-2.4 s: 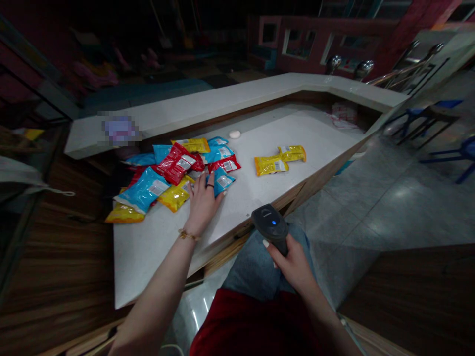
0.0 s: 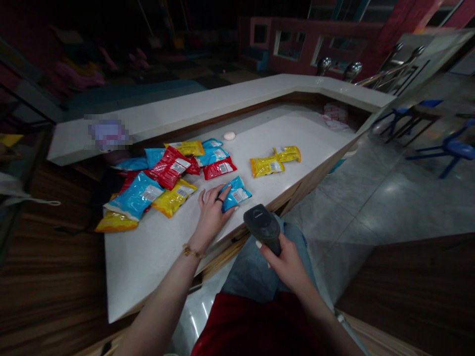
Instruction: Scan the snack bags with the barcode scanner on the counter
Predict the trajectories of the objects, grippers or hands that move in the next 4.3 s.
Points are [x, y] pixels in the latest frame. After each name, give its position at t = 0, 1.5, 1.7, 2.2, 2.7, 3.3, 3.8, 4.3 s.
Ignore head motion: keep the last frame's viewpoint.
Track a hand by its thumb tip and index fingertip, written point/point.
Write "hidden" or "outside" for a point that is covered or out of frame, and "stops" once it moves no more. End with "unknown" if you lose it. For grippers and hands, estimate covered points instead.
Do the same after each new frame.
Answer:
black barcode scanner: [263, 226] [271, 227] [271, 227] [268, 228] [261, 228] [262, 229] [272, 228] [280, 222]
blue snack bag: [235, 194] [263, 152] stops
red snack bag: [219, 169] [222, 172] [227, 181] [234, 189] [234, 192] [235, 192] [241, 186] [271, 152]
left hand: [233, 205]/[232, 186] [234, 190]/[225, 175] [237, 203]/[230, 187] [229, 201]/[225, 183] [230, 203]/[227, 185] [229, 203]/[228, 186] [236, 194]/[234, 179] [268, 156]/[264, 144]
right hand: [260, 245]/[260, 240] [267, 246]/[267, 243] [266, 246]/[266, 243] [264, 245]/[264, 244] [259, 247]/[257, 240] [261, 248]/[259, 243] [268, 246]/[266, 242] [275, 239]/[274, 236]

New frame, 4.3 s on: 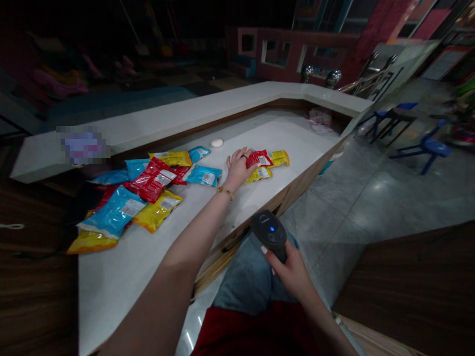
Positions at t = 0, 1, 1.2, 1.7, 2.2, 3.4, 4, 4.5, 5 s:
black barcode scanner: [269, 231] [261, 238] [260, 237] [255, 238] [253, 235] [263, 233] [268, 230] [264, 235] [261, 237]
blue snack bag: [203, 176] [216, 193] [224, 199] [223, 197] [223, 202] [237, 185] [259, 169] [253, 171] [253, 171]
red snack bag: [152, 180] [152, 180] [152, 180] [152, 180] [152, 180] [152, 180] [152, 180] [152, 180] [163, 178]
left hand: [255, 163]/[252, 151] [221, 203]/[216, 189] [223, 208]/[218, 190] [222, 208]/[226, 194] [222, 211]/[223, 192] [233, 195]/[233, 179] [254, 176]/[260, 165] [224, 186]/[221, 165] [169, 189]/[148, 169]
right hand: [264, 250]/[264, 247] [257, 257]/[257, 254] [256, 258]/[256, 255] [252, 258]/[252, 253] [249, 253]/[248, 247] [259, 251]/[259, 248] [264, 248]/[262, 241] [259, 251]/[260, 249] [256, 255]/[258, 254]

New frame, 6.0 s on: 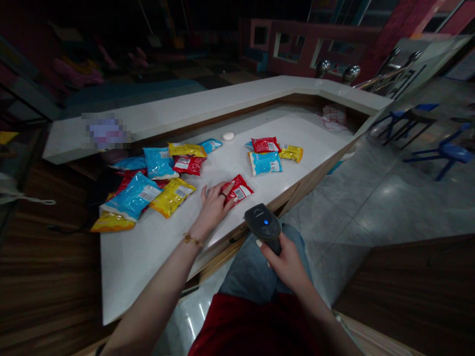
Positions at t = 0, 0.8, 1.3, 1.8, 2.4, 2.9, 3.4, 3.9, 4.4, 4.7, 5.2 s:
black barcode scanner: [263, 225] [262, 226] [271, 226] [279, 221] [272, 223] [274, 226] [279, 229] [277, 230] [273, 230] [270, 230] [267, 231]
red snack bag: [237, 190] [237, 191] [237, 188] [268, 144] [266, 148] stops
yellow snack bag: [187, 149] [187, 149] [187, 149] [187, 149] [193, 151] [192, 150] [229, 195] [229, 195] [235, 195] stops
left hand: [233, 199]/[234, 183] [234, 202]/[234, 184] [236, 198]/[235, 180] [265, 157]/[266, 141] [206, 158]/[194, 139] [195, 146]/[188, 148] [213, 198]/[224, 189] [232, 209]/[233, 201] [230, 211]/[235, 196] [232, 205]/[230, 188] [236, 209]/[232, 190]
right hand: [261, 244]/[260, 238] [259, 243]/[259, 239] [266, 243]/[266, 241] [274, 237]/[273, 234] [268, 240]/[268, 240] [269, 242]/[269, 242] [273, 245]/[272, 243] [273, 247]/[271, 242] [269, 249]/[268, 244] [267, 249]/[265, 243] [265, 249]/[262, 241]

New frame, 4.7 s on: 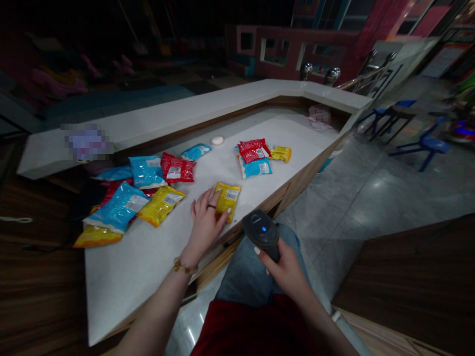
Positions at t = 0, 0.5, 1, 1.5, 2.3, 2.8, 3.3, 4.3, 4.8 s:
yellow snack bag: [226, 201] [228, 200] [230, 200] [230, 201] [257, 169] [251, 168] stops
blue snack bag: [196, 152] [196, 152] [196, 152] [196, 152] [196, 152] [196, 152] [202, 150] [227, 202] [228, 200]
left hand: [224, 211]/[220, 193] [228, 214]/[223, 195] [226, 215]/[224, 196] [227, 214]/[224, 197] [249, 176]/[257, 166] [233, 167]/[233, 152] [198, 158]/[196, 153] [224, 220]/[227, 202] [223, 211]/[221, 195]
right hand: [259, 252]/[257, 247] [257, 253]/[255, 244] [255, 252]/[252, 245] [257, 252]/[254, 246] [265, 245]/[263, 241] [261, 243]/[260, 242] [259, 240]/[259, 239] [258, 251]/[257, 247] [254, 252]/[251, 244]

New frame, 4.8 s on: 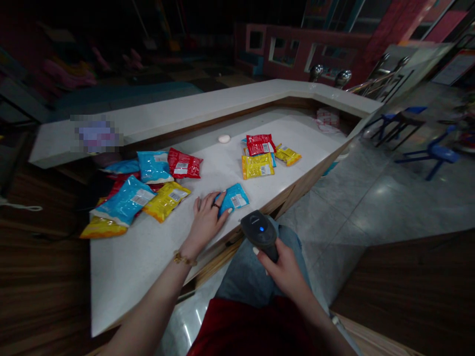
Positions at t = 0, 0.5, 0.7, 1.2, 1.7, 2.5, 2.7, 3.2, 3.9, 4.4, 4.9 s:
black barcode scanner: [259, 232] [259, 235] [259, 234] [265, 231] [270, 228] [263, 234] [263, 234] [263, 236] [259, 233] [254, 234] [250, 233]
blue snack bag: [233, 199] [233, 201] [233, 201] [233, 188] [250, 141] [229, 154] stops
red snack bag: hidden hidden hidden hidden hidden [187, 165] [187, 165] [218, 190] [228, 197] stops
left hand: [227, 209]/[225, 193] [226, 211]/[226, 194] [226, 211]/[226, 194] [225, 198]/[223, 185] [250, 154]/[245, 144] [201, 176]/[186, 160] [200, 176]/[187, 162] [217, 201]/[215, 181] [221, 205]/[215, 188] [225, 211]/[220, 189] [227, 211]/[221, 188]
right hand: [258, 252]/[255, 244] [258, 253]/[254, 245] [257, 253]/[254, 246] [261, 250]/[259, 244] [267, 244]/[266, 242] [259, 252]/[260, 252] [259, 252]/[261, 253] [259, 254]/[260, 253] [255, 252]/[254, 248] [252, 253]/[251, 248] [250, 254]/[247, 247]

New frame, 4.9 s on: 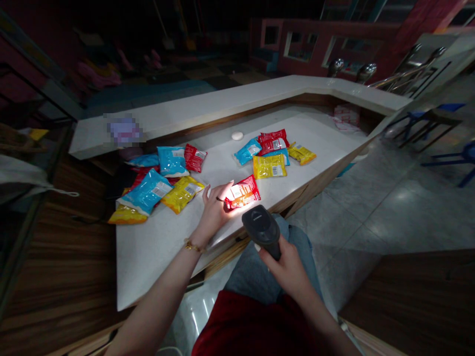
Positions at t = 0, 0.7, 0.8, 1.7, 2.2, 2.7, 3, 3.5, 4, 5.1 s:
black barcode scanner: [261, 228] [270, 228] [273, 227] [278, 224] [276, 227] [276, 229] [276, 228] [277, 229] [272, 228] [270, 228]
red snack bag: [242, 194] [240, 183] [247, 170] [260, 148] stops
blue snack bag: [173, 161] [173, 161] [173, 161] [173, 161] [173, 161] [170, 156] [209, 165] [239, 194] stops
left hand: [239, 206]/[234, 183] [237, 195]/[235, 178] [243, 184]/[241, 165] [272, 165]/[260, 147] [212, 172]/[196, 152] [190, 167]/[176, 152] [216, 181]/[209, 161] [239, 215]/[243, 195] [238, 208]/[236, 188] [238, 208]/[238, 190]
right hand: [261, 249]/[258, 242] [268, 246]/[265, 240] [270, 245]/[268, 239] [276, 241]/[274, 236] [273, 244]/[272, 243] [271, 246]/[271, 244] [271, 246]/[271, 244] [273, 247]/[272, 243] [268, 245]/[266, 237] [268, 247]/[266, 241]

